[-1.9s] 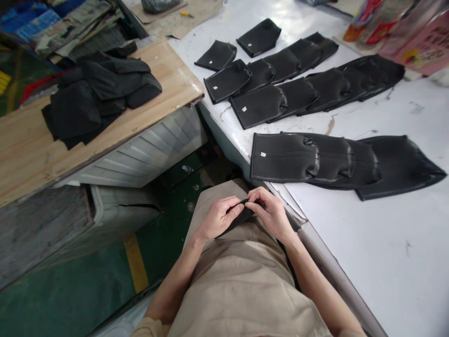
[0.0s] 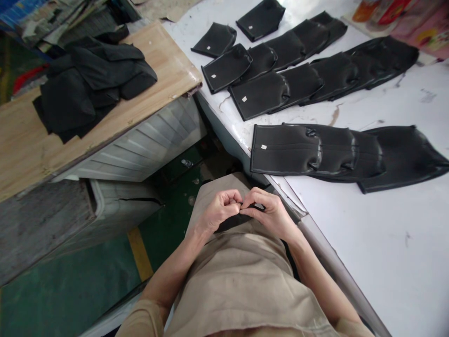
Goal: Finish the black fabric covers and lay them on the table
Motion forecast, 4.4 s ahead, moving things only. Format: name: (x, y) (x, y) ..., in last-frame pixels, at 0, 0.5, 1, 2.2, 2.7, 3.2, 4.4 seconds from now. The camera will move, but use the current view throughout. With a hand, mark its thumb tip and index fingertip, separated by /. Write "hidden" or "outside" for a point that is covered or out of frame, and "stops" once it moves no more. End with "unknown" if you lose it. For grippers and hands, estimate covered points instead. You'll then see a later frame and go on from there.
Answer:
black fabric cover: (235, 221) (237, 216) (235, 217) (230, 206) (192, 179) outside hidden
black fabric cover: (286, 150) (286, 150) (286, 150) (286, 150) (286, 150) (286, 149) (235, 184)
left hand: (241, 207)/(238, 208) (241, 202)/(239, 207) (246, 207)/(242, 208) (193, 185)/(195, 188) (148, 150)/(149, 153) (197, 142)/(196, 148) (217, 196)/(216, 190)
right hand: (241, 209)/(243, 211) (243, 205)/(245, 207) (244, 203)/(248, 206) (261, 183)/(263, 194) (255, 175)/(252, 176) (269, 171)/(264, 166) (263, 177)/(258, 176)

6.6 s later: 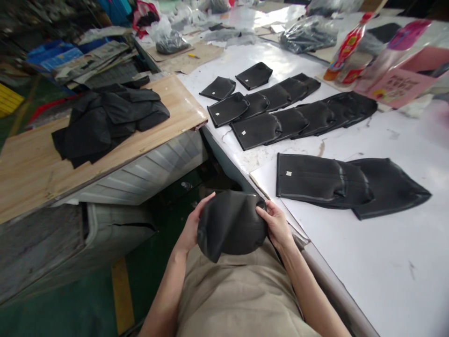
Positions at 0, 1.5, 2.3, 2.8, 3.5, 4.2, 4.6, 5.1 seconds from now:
left hand: (213, 216)/(205, 200) (204, 206)/(206, 216) (203, 206)/(203, 219) (204, 205)/(203, 218) (205, 207)/(206, 220) (205, 207)/(206, 219) (203, 207)/(209, 210) (202, 207)/(207, 211)
right hand: (256, 207)/(258, 204) (256, 205)/(258, 210) (252, 208)/(254, 207) (255, 212)/(255, 214) (253, 209)/(257, 212) (255, 208)/(260, 212) (253, 210)/(257, 214) (254, 210)/(256, 213)

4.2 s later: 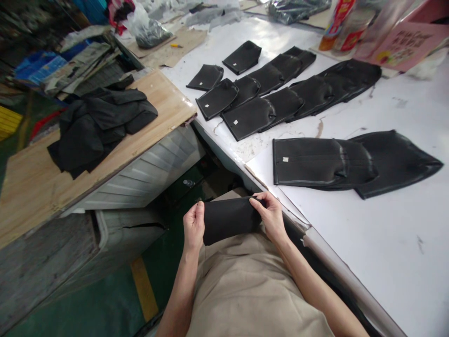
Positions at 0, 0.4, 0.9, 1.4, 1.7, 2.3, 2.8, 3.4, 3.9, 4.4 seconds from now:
black fabric cover: (231, 219) (228, 221) (229, 220) (229, 220) (228, 221) (229, 220) (228, 220) (231, 222) (234, 229) (234, 227)
left hand: (201, 203)/(204, 215) (199, 203)/(207, 205) (199, 204)/(205, 206) (199, 204)/(205, 208) (199, 205)/(205, 207) (197, 205)/(202, 207) (198, 205)/(203, 206) (201, 205)/(205, 205) (238, 212)/(235, 218) (233, 211)/(234, 217)
right hand: (251, 198)/(257, 202) (249, 201)/(254, 204) (250, 201)/(253, 204) (250, 200)/(255, 203) (249, 200)/(254, 204) (248, 200)/(253, 204) (248, 201)/(252, 203) (248, 201)/(253, 204) (239, 209)/(244, 212) (242, 214)/(242, 213)

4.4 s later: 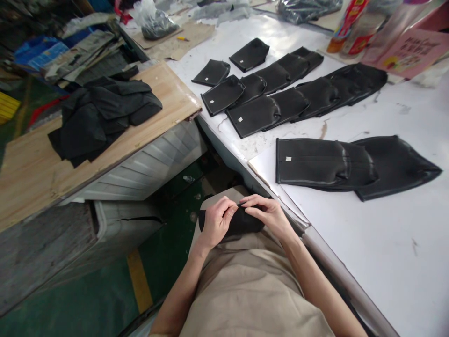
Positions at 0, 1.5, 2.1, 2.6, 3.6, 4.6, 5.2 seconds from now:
right hand: (245, 209)/(244, 209) (246, 199)/(246, 210) (243, 212)/(251, 210) (242, 213)/(248, 211) (244, 215)/(244, 208) (247, 210)/(246, 201) (246, 218)/(248, 214)

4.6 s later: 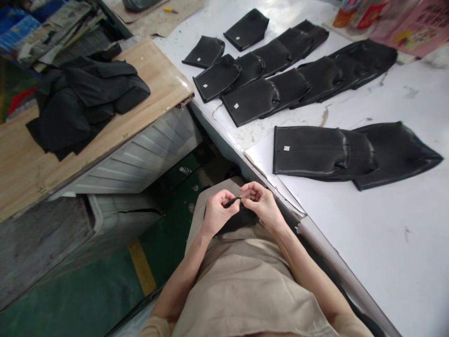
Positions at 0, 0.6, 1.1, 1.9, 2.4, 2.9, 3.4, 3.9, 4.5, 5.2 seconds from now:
black fabric cover: (238, 216) (236, 216) (236, 216) (235, 215) (232, 216) (232, 213) (229, 216) (227, 216) (228, 215) (229, 204)
left hand: (238, 200)/(234, 205) (236, 201)/(233, 206) (236, 200)/(235, 204) (240, 202)/(236, 208) (236, 199)/(231, 205) (230, 196)/(226, 205) (225, 201)/(223, 206) (224, 199)/(222, 205) (227, 202)/(223, 206) (210, 192)/(210, 200)
right hand: (243, 202)/(242, 192) (242, 210)/(244, 206) (241, 203)/(244, 204) (241, 199)/(244, 201) (238, 202)/(244, 205) (239, 200)/(246, 205) (235, 201)/(243, 206) (234, 205)/(243, 206) (230, 201)/(241, 206) (246, 192)/(255, 198)

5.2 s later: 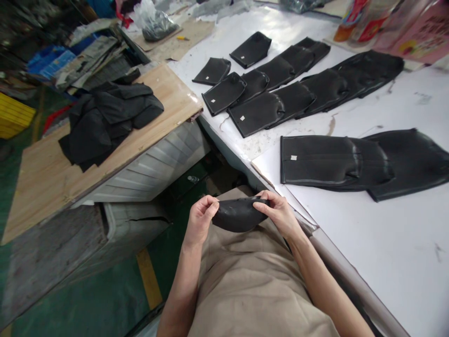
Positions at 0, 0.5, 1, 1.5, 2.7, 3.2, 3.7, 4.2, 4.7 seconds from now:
black fabric cover: (237, 215) (238, 215) (237, 218) (235, 219) (237, 223) (238, 224) (239, 224) (243, 223) (245, 223)
left hand: (218, 202)/(218, 210) (215, 202)/(215, 210) (210, 202)/(209, 212) (208, 205)/(208, 214) (233, 206)/(232, 217) (238, 207)/(236, 213) (238, 208)/(237, 213) (241, 210)/(240, 214) (242, 210)/(242, 214)
right hand: (254, 203)/(263, 209) (254, 200)/(262, 204) (254, 198)/(262, 204) (253, 199)/(263, 205) (240, 213)/(247, 215) (241, 213)/(245, 216) (242, 214)/(246, 214) (245, 209)/(245, 203) (247, 209)/(248, 199)

